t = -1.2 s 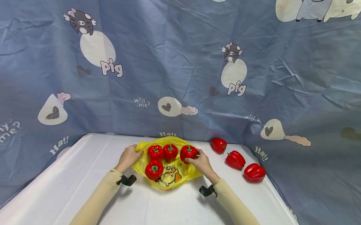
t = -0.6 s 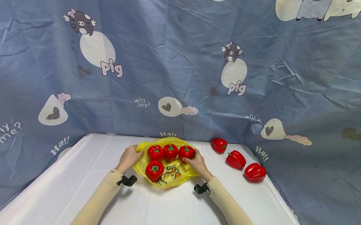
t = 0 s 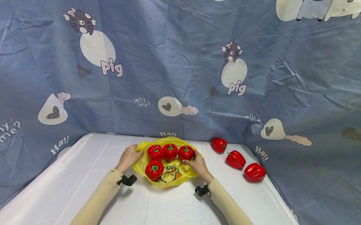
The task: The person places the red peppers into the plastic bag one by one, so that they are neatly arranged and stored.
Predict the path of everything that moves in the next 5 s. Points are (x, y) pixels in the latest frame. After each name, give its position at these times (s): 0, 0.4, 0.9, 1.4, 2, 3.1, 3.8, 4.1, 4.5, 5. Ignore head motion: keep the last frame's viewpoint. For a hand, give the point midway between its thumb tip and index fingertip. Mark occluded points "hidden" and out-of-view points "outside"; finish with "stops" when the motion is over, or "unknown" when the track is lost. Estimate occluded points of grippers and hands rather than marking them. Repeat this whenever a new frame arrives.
red bell pepper: (254, 173) (254, 173) (254, 173) (254, 173) (254, 173) (254, 172) (251, 171) (251, 170) (251, 168) (238, 164)
right hand: (185, 155) (188, 156) (192, 161) (203, 171) (244, 170) (253, 176) (251, 172) (251, 171) (250, 170) (238, 165)

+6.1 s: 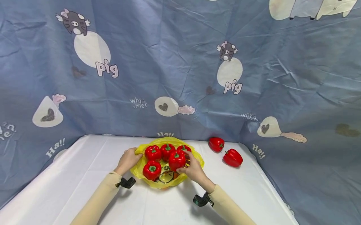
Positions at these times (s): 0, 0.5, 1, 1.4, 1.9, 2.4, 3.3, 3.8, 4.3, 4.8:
red bell pepper: (177, 161) (169, 168) (167, 169) (169, 169) (169, 169) (166, 169) (164, 167) (165, 166) (168, 166) (164, 165)
right hand: (176, 160) (168, 167) (167, 169) (169, 168) (171, 167) (166, 169) (162, 169) (164, 167) (170, 167) (165, 164)

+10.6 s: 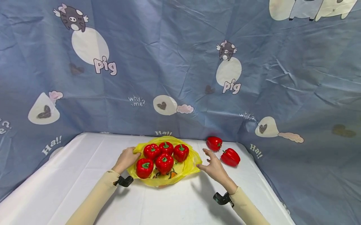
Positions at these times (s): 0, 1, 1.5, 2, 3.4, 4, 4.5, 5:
red bell pepper: (231, 157) (228, 157) (229, 157) (232, 157) (192, 150) (182, 161) (180, 163) (178, 160)
right hand: (196, 157) (226, 151) (227, 154) (230, 155) (190, 152) (181, 161) (179, 162) (179, 159)

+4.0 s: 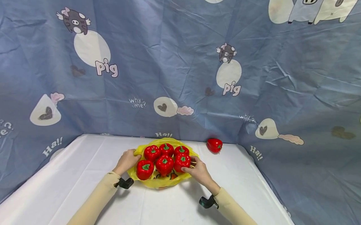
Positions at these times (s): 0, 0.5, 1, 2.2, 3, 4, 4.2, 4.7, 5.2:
right hand: (182, 163) (180, 164) (179, 160) (186, 160) (216, 157) (215, 147) (213, 147) (215, 148) (217, 149)

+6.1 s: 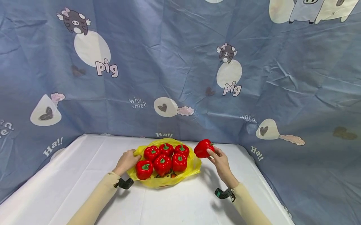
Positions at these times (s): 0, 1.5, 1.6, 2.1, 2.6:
red bell pepper: (204, 149) (167, 173) stops
right hand: (204, 148) (164, 174) (164, 173) (166, 172) (167, 172)

